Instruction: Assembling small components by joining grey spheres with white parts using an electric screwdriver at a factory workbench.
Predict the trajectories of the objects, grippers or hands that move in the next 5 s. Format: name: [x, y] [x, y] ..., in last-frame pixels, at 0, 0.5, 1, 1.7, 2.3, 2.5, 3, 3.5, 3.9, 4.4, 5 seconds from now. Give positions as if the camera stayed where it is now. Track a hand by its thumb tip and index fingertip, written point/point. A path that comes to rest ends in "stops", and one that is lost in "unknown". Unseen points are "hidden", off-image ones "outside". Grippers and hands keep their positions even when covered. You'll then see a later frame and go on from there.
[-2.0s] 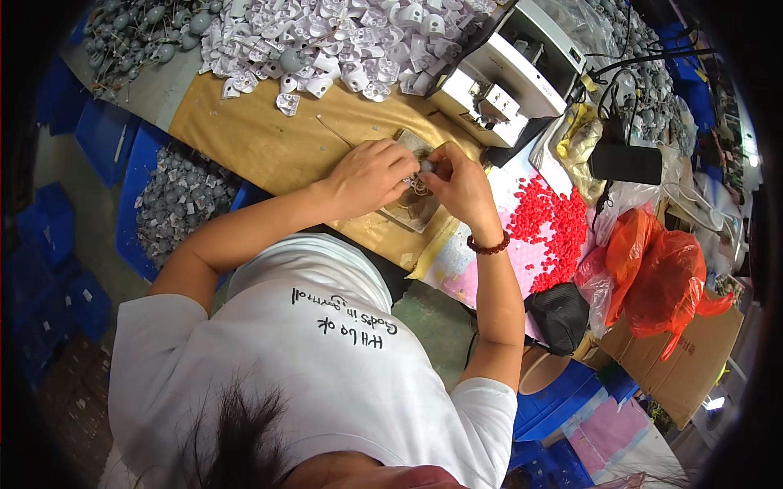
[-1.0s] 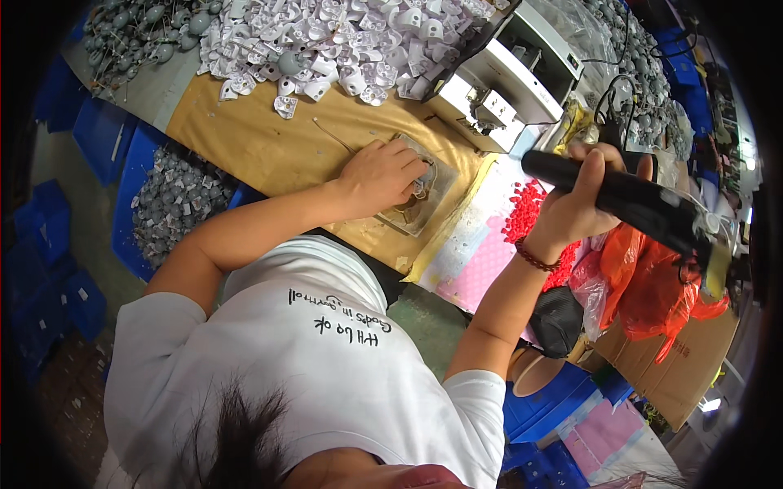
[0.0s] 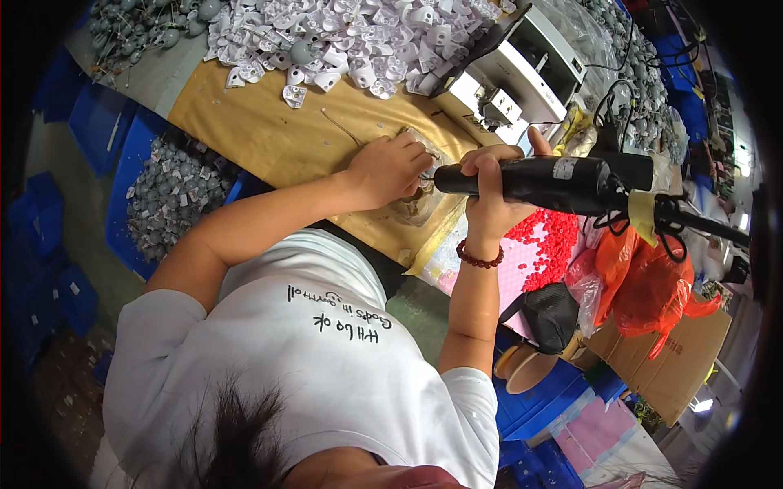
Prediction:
black electric screwdriver: [532, 182] [529, 194] [508, 216] [547, 153] [520, 144] stops
grey sphere with white part attached: [427, 171] [426, 170] [429, 169] [428, 172] [434, 172] [409, 171] hidden hidden hidden hidden hidden
white plastic part: [294, 95] [294, 95] [294, 95] [294, 95] [294, 95] [294, 95] [294, 95] [283, 106] [410, 180] [417, 173] [420, 177]
grey sphere with cord: [301, 53] [301, 53] [301, 53] [301, 53] [301, 53] [301, 53] [301, 53] [301, 53] [301, 53] [301, 53] [323, 23]
small red plastic piece: hidden hidden hidden hidden hidden hidden hidden hidden [489, 194] [459, 187] [418, 177]
left hand: [413, 179]/[427, 164] [413, 177]/[423, 167] [412, 180]/[430, 165] [411, 182]/[427, 164] [414, 183]/[433, 162] [389, 183]/[410, 162] [263, 120]/[263, 101] [283, 124]/[287, 116] [393, 185]/[407, 180] [388, 127]/[393, 101] [357, 15]/[354, 14]
right hand: [477, 157]/[532, 130] [460, 170]/[510, 138] [440, 185]/[479, 175] [545, 165]/[550, 158] [470, 151]/[463, 151] [454, 152]/[447, 151] [517, 207]/[517, 193] [513, 205]/[512, 192] [488, 200]/[493, 195] [420, 184]/[422, 178] [443, 179]/[456, 164]

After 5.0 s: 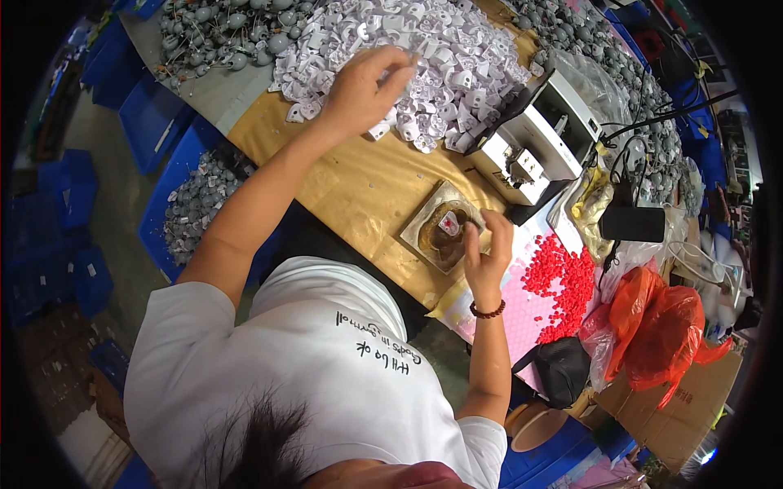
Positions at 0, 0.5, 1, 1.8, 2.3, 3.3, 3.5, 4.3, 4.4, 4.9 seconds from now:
black electric screwdriver: [538, 200] [538, 200] [538, 200] [538, 200] [538, 200] [538, 200] [538, 200] [617, 219] [613, 191] [558, 210]
grey sphere with cord: [384, 81] [412, 247] [439, 249] [475, 252] [495, 221] [460, 217] [470, 220] [457, 227] stops
left hand: [411, 76]/[408, 75] [451, 230]/[451, 234] [421, 255]/[426, 240] [427, 234]/[448, 223] [427, 236]/[446, 225] [427, 235]/[444, 225] [445, 230]/[455, 219] stops
right hand: [471, 228]/[483, 215] [462, 245]/[466, 231] [452, 242]/[451, 220] [479, 266]/[484, 249] [487, 230]/[499, 225] [455, 228]/[469, 213] [459, 225]/[475, 207] [602, 186]/[633, 184] [593, 159]/[628, 154] [525, 188]/[562, 168]

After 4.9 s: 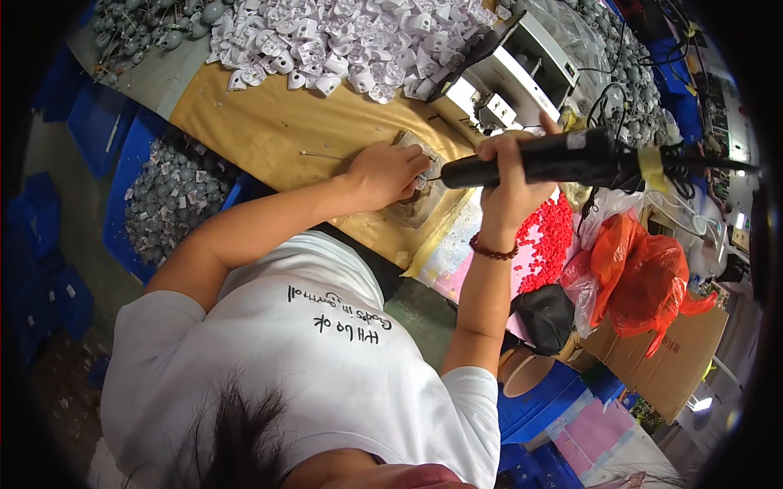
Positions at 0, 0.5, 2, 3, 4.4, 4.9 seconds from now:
black electric screwdriver: [541, 160] [529, 181] [511, 211] [550, 170] [510, 149] [510, 149]
white plastic part: hidden hidden hidden hidden [332, 76] [411, 178]
left hand: [411, 182]/[424, 168] [413, 183]/[426, 168] [412, 183]/[423, 169] [410, 185]/[424, 167] [331, 109]/[348, 103] [396, 181]/[411, 172]
right hand: [500, 136]/[540, 113] [478, 157]/[529, 130] [450, 183]/[497, 166] [553, 170]/[556, 167] [491, 236]/[492, 233] [497, 239]/[500, 242]

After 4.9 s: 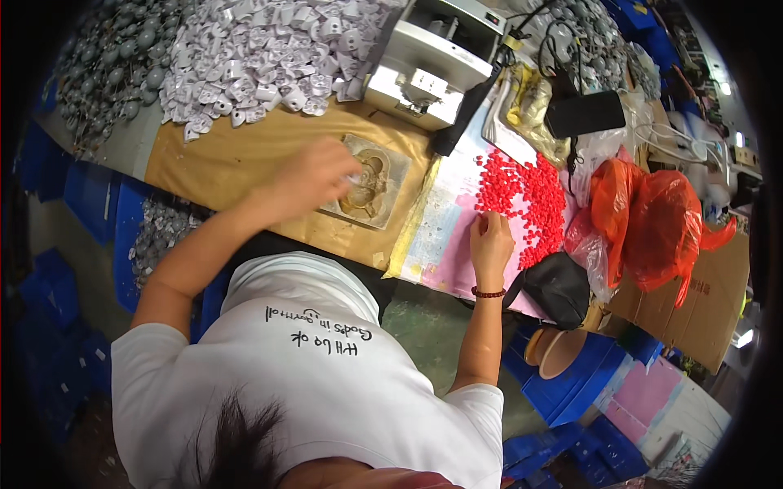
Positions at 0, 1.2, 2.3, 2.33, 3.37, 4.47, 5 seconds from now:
grey sphere with cord: hidden [161, 74] [329, 179] [330, 182] [349, 191] hidden [432, 189]
small red plastic piece: [481, 214] [371, 180] hidden hidden hidden hidden hidden
left hand: [346, 185]/[356, 173] [164, 80]/[155, 64] [329, 173]/[352, 178] [333, 180]/[352, 181] [341, 216]/[349, 209] [347, 191]/[365, 175] [351, 193]/[364, 178]
right hand: [480, 218]/[484, 220] [379, 188]/[384, 170] [394, 178]/[389, 158] [393, 182]/[389, 164] [382, 195]/[370, 173] [385, 203]/[374, 185] [425, 188]/[430, 170]

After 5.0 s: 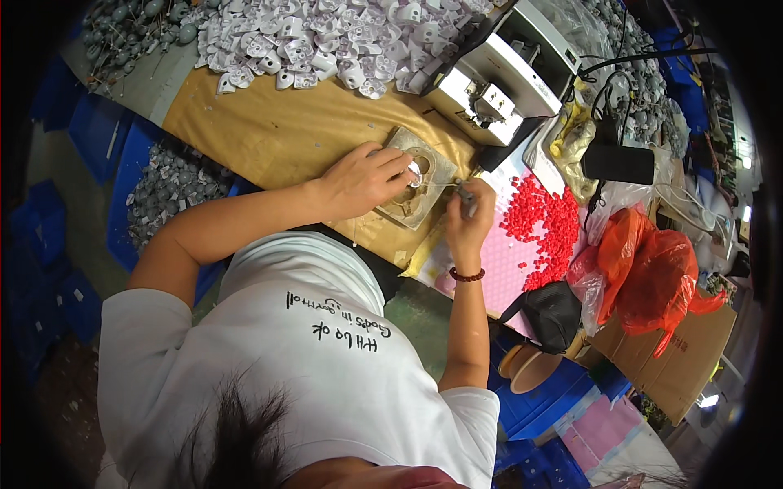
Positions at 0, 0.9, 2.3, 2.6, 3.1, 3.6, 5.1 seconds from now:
black electric screwdriver: [509, 143] [509, 143] [574, 87] [535, 160] [523, 184] [497, 215] [507, 145]
grey sphere with cord: [466, 199] [422, 166] [419, 178] [422, 173] [421, 171] [420, 172] [375, 171]
left hand: [391, 187]/[408, 176] [387, 187]/[399, 178] [406, 181]/[417, 167] [406, 179]/[418, 165] [408, 177]/[418, 165] [405, 180]/[416, 167] [359, 186]/[370, 170]
right hand: [459, 196]/[469, 181] [416, 176]/[434, 171] [533, 63]/[569, 57] [486, 133]/[537, 107] [467, 155]/[526, 129] [429, 186]/[470, 173] [449, 150]/[452, 139]

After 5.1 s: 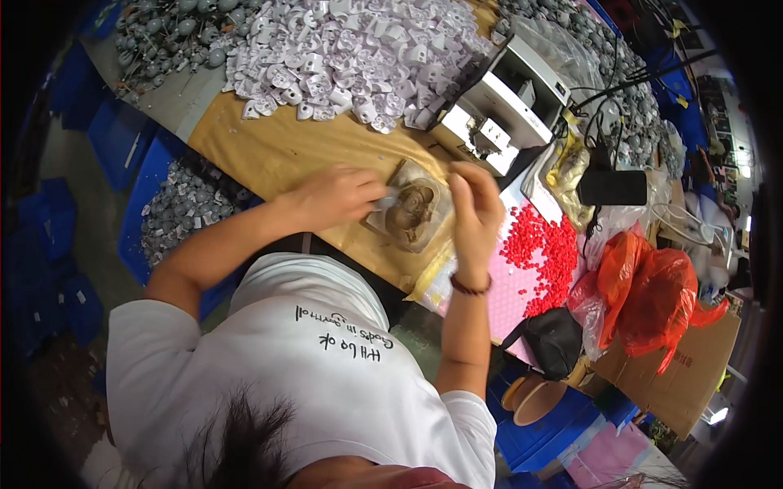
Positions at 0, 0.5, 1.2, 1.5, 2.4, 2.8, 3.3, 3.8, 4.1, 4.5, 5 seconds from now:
white plastic part: hidden hidden [366, 67] [393, 143] [412, 213] [417, 209] stops
small red plastic piece: hidden hidden hidden hidden [442, 212] [432, 212] [426, 209] [420, 207] stops
left hand: [370, 212]/[380, 197] [306, 146]/[312, 129] [352, 79]/[370, 62] [386, 154]/[394, 135] [397, 226]/[407, 214] [411, 220]/[417, 204] [409, 211]/[426, 192] [275, 41]/[279, 30] [265, 3]/[266, 2] outside outside
right hand: [451, 180]/[454, 170] [544, 476]/[589, 480] [529, 218]/[532, 208] [516, 214]/[516, 206] [445, 220]/[446, 212] [434, 217]/[443, 217] [421, 211]/[427, 209] [422, 217]/[427, 204] [450, 216]/[457, 203] [459, 215]/[459, 209] [462, 208]/[459, 203]

